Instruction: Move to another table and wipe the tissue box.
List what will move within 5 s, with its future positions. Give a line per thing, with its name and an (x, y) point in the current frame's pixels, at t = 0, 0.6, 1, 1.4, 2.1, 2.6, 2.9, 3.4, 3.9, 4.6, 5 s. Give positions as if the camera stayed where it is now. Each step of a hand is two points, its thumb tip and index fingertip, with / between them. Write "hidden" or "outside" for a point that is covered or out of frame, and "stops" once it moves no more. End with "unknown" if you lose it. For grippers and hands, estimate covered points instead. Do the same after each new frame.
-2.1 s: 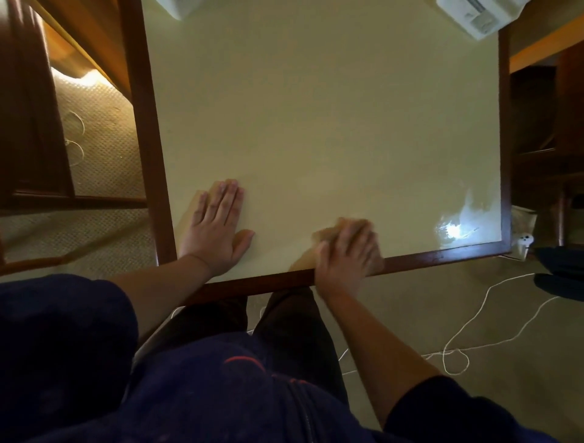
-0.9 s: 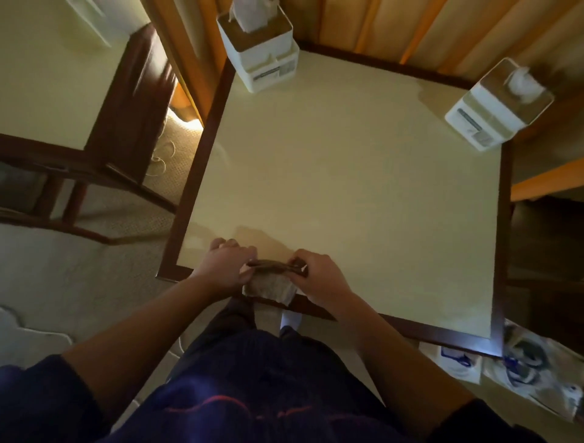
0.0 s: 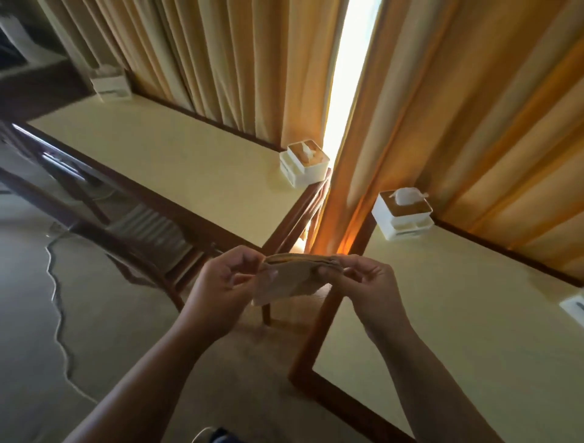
brown folded cleaning cloth: (290, 276) (171, 190) (192, 117) (213, 122) (214, 163) (222, 164) (222, 164) (222, 164) (215, 171) (213, 147) (228, 137)
white tissue box with wooden lid: (305, 164) (305, 164) (305, 164) (305, 164) (305, 164) (305, 159) (293, 163) (257, 177) stops
left hand: (271, 273)/(272, 271) (150, 180)/(153, 182) (178, 108)/(179, 106) (202, 117)/(201, 113) (215, 149)/(215, 146) (290, 143)/(294, 141) (277, 149)/(281, 150) (230, 173)/(241, 169) (212, 168)/(211, 166) (212, 151)/(213, 150) (225, 136)/(226, 136)
right hand: (321, 270)/(324, 263) (202, 183)/(210, 184) (221, 116)/(224, 119) (231, 121)/(230, 118) (243, 157)/(248, 159) (294, 156)/(316, 164) (286, 167)/(304, 167) (255, 185)/(275, 174) (210, 157)/(222, 152) (211, 154)/(225, 146) (228, 148)/(235, 147)

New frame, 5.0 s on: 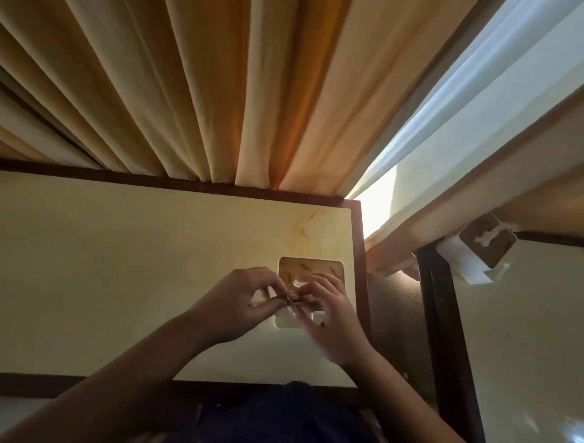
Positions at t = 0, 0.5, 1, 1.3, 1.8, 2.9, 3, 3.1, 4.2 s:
brown folded cleaning cloth: (292, 300) (362, 329) (346, 323) (343, 327) (336, 325) (329, 297) (332, 317) stops
left hand: (286, 302)/(288, 300) (336, 315)/(339, 317) (328, 280)/(315, 285) (312, 280)/(309, 286) (310, 273)/(304, 266) (315, 283)/(299, 256) stops
right hand: (289, 307)/(290, 291) (361, 323)/(363, 317) (346, 303)/(352, 298) (341, 309)/(339, 306) (336, 302)/(340, 305) (330, 300)/(328, 289) (327, 319)/(327, 304) (323, 329)/(324, 312) (329, 310)/(327, 305)

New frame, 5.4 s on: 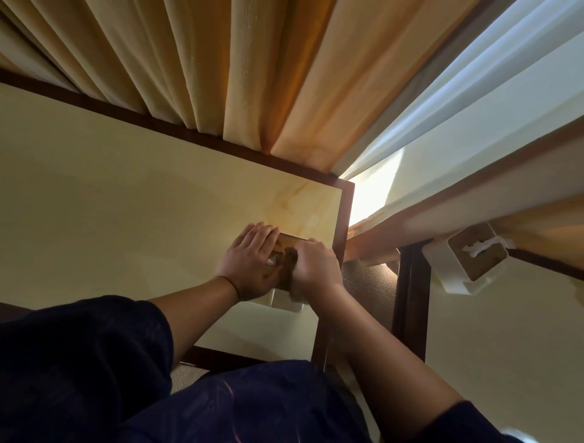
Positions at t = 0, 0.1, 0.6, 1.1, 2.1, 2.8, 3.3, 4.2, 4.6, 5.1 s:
brown folded cleaning cloth: (290, 272) (293, 269) (292, 299) (299, 275) (291, 307) (302, 312) (300, 306) (295, 282) (295, 326) (295, 271)
white tissue box with wooden lid: (279, 267) (280, 267) (281, 266) (280, 266) (280, 268) (277, 286) stops
left hand: (284, 263)/(273, 230) (283, 264)/(273, 230) (282, 263)/(273, 230) (283, 264)/(273, 230) (282, 289)/(275, 230) (266, 294)/(317, 253) (289, 276)/(275, 237) (285, 273)/(273, 242) stops
right hand: (294, 265)/(297, 259) (303, 250)/(301, 248) (292, 287)/(294, 280) (305, 254)/(304, 253) (301, 293)/(303, 279) (306, 301)/(301, 295) (302, 312)/(297, 303) (298, 272)/(300, 269) (299, 313)/(302, 314) (302, 248)/(297, 248)

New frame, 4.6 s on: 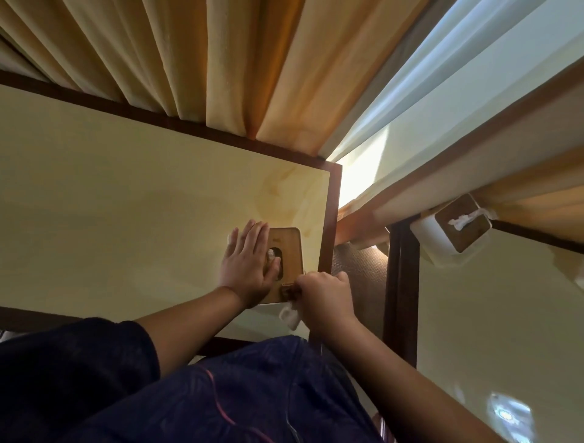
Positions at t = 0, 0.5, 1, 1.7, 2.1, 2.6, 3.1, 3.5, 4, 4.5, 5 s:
brown folded cleaning cloth: (291, 305) (288, 253) (293, 305) (289, 245) (297, 299) (292, 256) (293, 288) (298, 290) (290, 245) (293, 301) (294, 292)
white tissue box with wooden lid: (273, 266) (274, 266) (272, 265) (274, 265) (273, 264) (275, 265) (273, 265) (273, 264) (275, 265) (274, 266) (256, 273)
left hand: (278, 256)/(265, 224) (278, 253)/(267, 226) (276, 255)/(264, 224) (277, 252)/(265, 225) (277, 255)/(265, 223) (277, 252)/(266, 226) (276, 253)/(266, 224) (276, 253)/(266, 226) (276, 251)/(266, 227) (278, 255)/(268, 225) (283, 263)/(279, 223)
right hand: (294, 293)/(298, 294) (294, 230)/(289, 229) (292, 299)/(291, 291) (294, 236)/(289, 233) (293, 293)/(290, 286) (297, 232)/(294, 232) (292, 288)/(290, 284) (297, 265)/(299, 267) (296, 238)/(292, 235) (291, 297)/(293, 290) (299, 281)/(297, 270)

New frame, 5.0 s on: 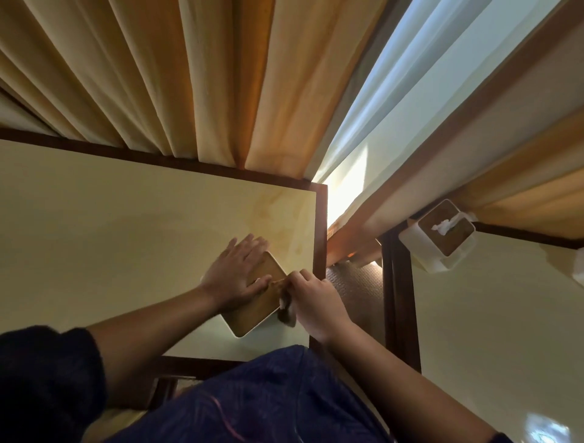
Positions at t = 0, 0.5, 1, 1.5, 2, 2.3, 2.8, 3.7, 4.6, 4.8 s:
brown folded cleaning cloth: (287, 305) (275, 308) (268, 264) (281, 311) (271, 264) (281, 301) (281, 304) (280, 306) (280, 310) (279, 302)
left hand: (273, 277)/(268, 241) (252, 322)/(242, 249) (258, 277)/(245, 251) (259, 281)/(245, 251) stops
right hand: (290, 294)/(287, 284) (279, 300)/(275, 294) (273, 253)/(268, 253) (282, 306)/(280, 300) (276, 253)/(271, 254) (280, 300)/(280, 293) (277, 279)/(279, 282) (275, 293)/(282, 294) (280, 305)/(279, 299) (273, 291)/(276, 288)

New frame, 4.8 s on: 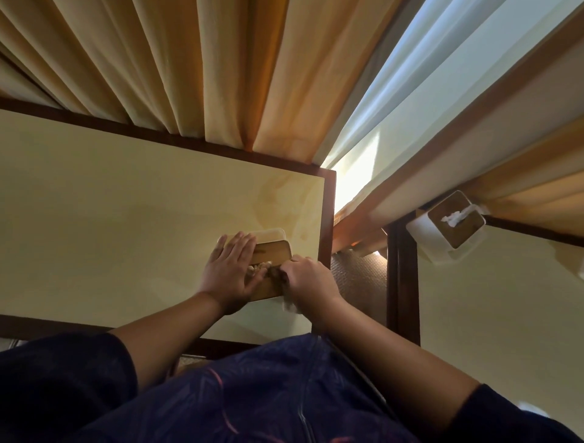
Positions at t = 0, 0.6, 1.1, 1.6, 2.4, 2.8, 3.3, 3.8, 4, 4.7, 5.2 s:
brown folded cleaning cloth: (285, 287) (281, 268) (299, 292) (299, 284) (282, 258) (287, 284) (281, 264) (289, 287) (289, 298) (281, 263) (288, 294)
white tissue box with wooden lid: (258, 269) (260, 268) (260, 271) (273, 277) (275, 277) (269, 273) stops
left hand: (265, 266)/(252, 237) (266, 266)/(253, 237) (263, 306)/(259, 238) (277, 292)/(288, 228) (267, 257)/(258, 233) stops
right hand: (279, 276)/(282, 273) (280, 266)/(281, 258) (307, 287)/(302, 275) (298, 293)/(293, 283) (289, 235)/(283, 235) (286, 282)/(287, 286) (287, 241)/(282, 240) (284, 288)/(286, 285) (289, 297)/(288, 295) (282, 255)/(281, 253) (287, 286)/(292, 285)

